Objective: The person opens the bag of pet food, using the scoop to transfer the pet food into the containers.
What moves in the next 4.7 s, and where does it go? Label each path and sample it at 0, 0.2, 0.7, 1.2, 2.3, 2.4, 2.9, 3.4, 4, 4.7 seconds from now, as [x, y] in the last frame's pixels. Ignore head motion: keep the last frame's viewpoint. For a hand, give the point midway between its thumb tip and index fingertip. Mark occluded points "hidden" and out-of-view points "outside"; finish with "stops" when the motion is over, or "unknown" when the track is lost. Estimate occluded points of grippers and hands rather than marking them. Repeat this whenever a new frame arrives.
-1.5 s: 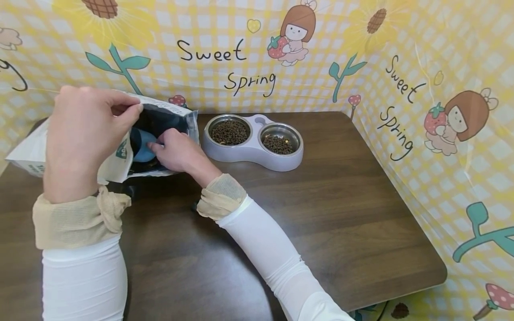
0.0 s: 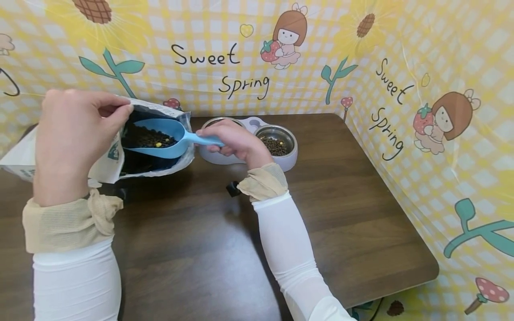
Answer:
light blue plastic scoop: [172, 138] [174, 140] [174, 139] [196, 142] [310, 137] [309, 138] [304, 138] [299, 137] [299, 134] [299, 130]
right hand: [192, 139] [196, 139] [197, 138] [222, 139] [324, 139] [322, 140] [314, 140] [307, 139] [304, 134] [302, 131]

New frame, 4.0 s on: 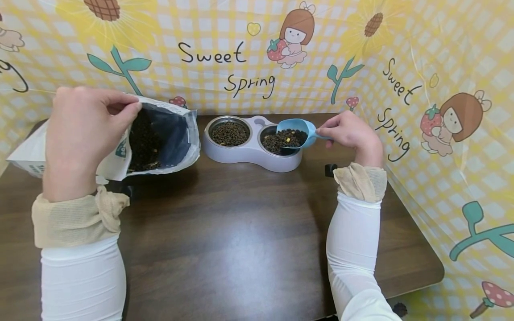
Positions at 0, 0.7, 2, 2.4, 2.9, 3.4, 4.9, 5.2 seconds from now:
light blue plastic scoop: [305, 134] [305, 130] [307, 126] [307, 125] [308, 124] [309, 121] [320, 146] [319, 144]
right hand: [310, 134] [307, 131] [312, 132] [312, 131] [313, 131] [318, 129] [318, 165] [316, 165]

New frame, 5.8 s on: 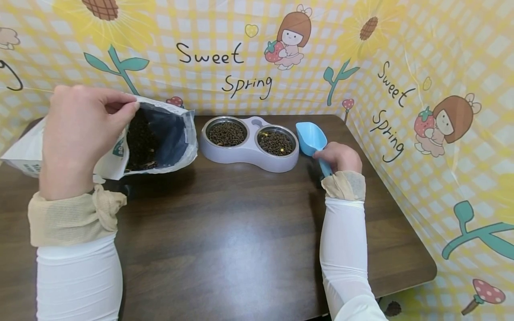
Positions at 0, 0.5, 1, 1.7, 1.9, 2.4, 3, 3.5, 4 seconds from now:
teal and white pet food bag: [111, 140] [110, 140] [111, 140] [110, 140] [111, 139] [110, 139] [107, 137] [108, 128] [99, 122]
left hand: [129, 103] [129, 102] [128, 102] [126, 102] [126, 102] [124, 99] [114, 94] [70, 105] [40, 83]
right hand: [312, 161] [313, 157] [287, 113] [182, 112] [181, 114] [188, 147] [177, 131] [162, 107] [143, 85]

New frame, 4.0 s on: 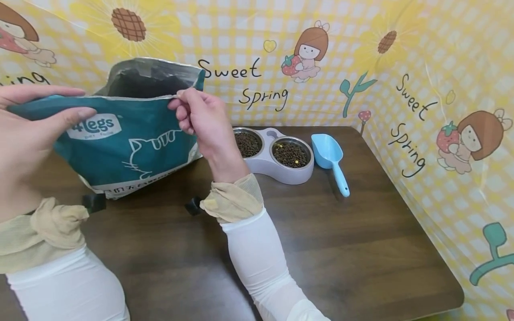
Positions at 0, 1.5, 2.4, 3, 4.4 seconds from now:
left hand: [78, 98] [44, 82] [59, 84] [77, 84] [118, 73]
right hand: [168, 99] [189, 71] [183, 76] [164, 73] [139, 76]

